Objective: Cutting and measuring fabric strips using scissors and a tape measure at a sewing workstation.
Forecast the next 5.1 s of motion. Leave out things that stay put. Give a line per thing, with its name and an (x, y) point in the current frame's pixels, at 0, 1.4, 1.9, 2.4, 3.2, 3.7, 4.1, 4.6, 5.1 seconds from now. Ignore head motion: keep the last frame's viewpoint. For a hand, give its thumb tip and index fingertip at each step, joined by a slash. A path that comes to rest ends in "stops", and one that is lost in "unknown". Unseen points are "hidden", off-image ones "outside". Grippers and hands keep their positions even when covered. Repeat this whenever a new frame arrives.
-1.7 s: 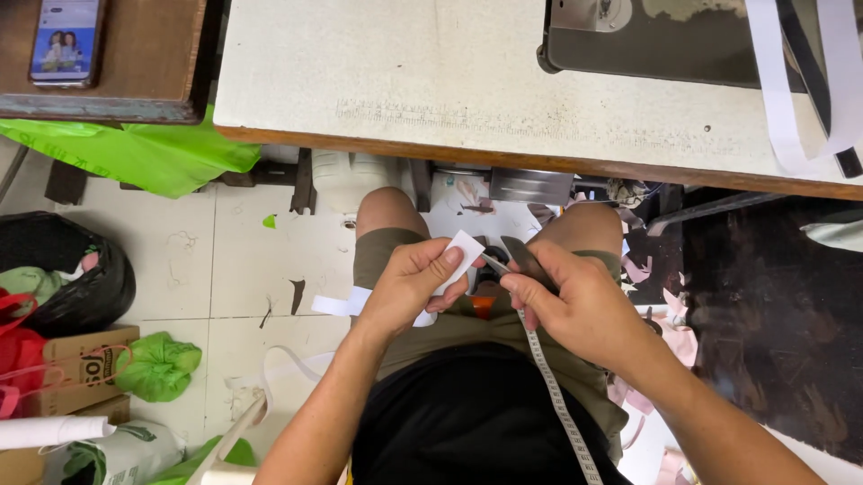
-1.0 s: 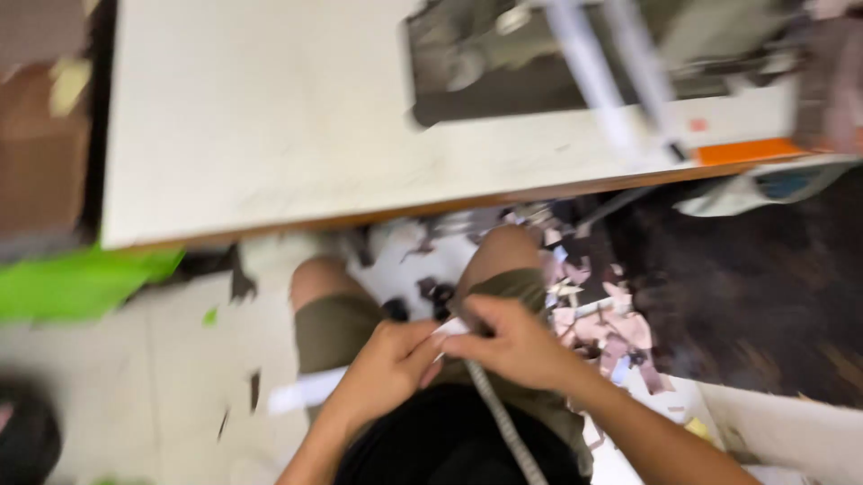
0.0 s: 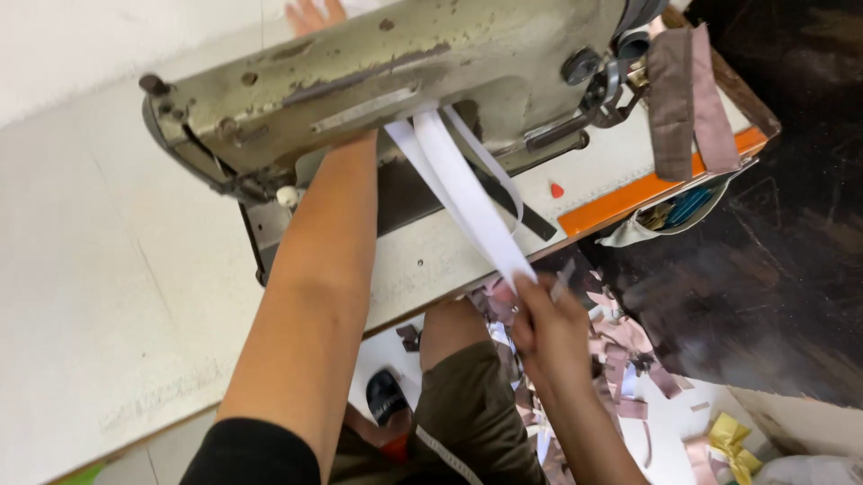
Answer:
metal tailor's scissors: (560, 284) hidden hidden (78, 398) (109, 398) stops
white fabric strip: (465, 195) hidden hidden hidden (448, 202) stops
left hand: (373, 176)/(365, 163) outside outside outside outside outside outside outside outside

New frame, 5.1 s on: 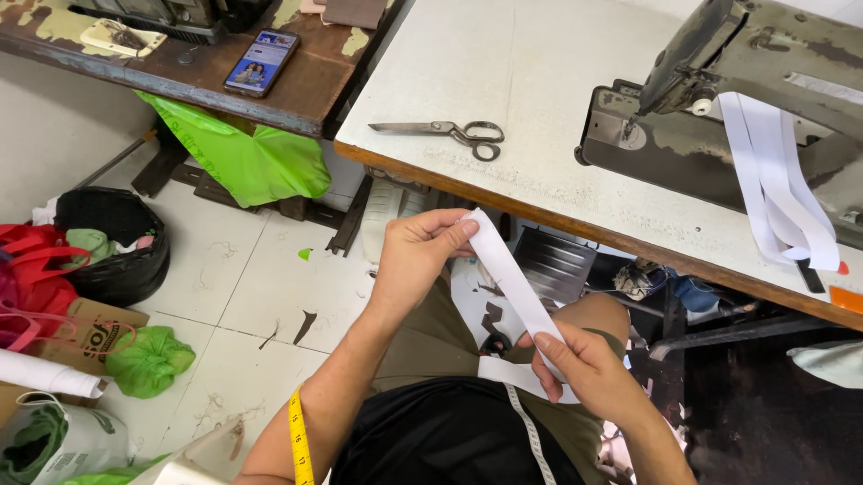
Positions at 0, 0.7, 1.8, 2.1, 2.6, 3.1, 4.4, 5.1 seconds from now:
metal tailor's scissors: (445, 131) (445, 131) (445, 131) (445, 131) (454, 176) (549, 320) (602, 333) outside
white fabric strip: (518, 292) (452, 251) (433, 304) (420, 263) (407, 260) (515, 287) (575, 323) (795, 388)
left hand: (474, 225)/(478, 216) (318, 153)/(314, 149) (450, 298)/(457, 280) (421, 267)/(434, 251) (407, 247)/(426, 257) (517, 279)/(520, 301) (579, 312)/(577, 320) (680, 300)/(673, 309)
right hand: (542, 337)/(518, 349) (572, 338)/(584, 378) (453, 299)/(448, 302) (414, 231)/(417, 232) (463, 188)/(458, 175) (543, 326)/(546, 341) (573, 326)/(576, 325) outside

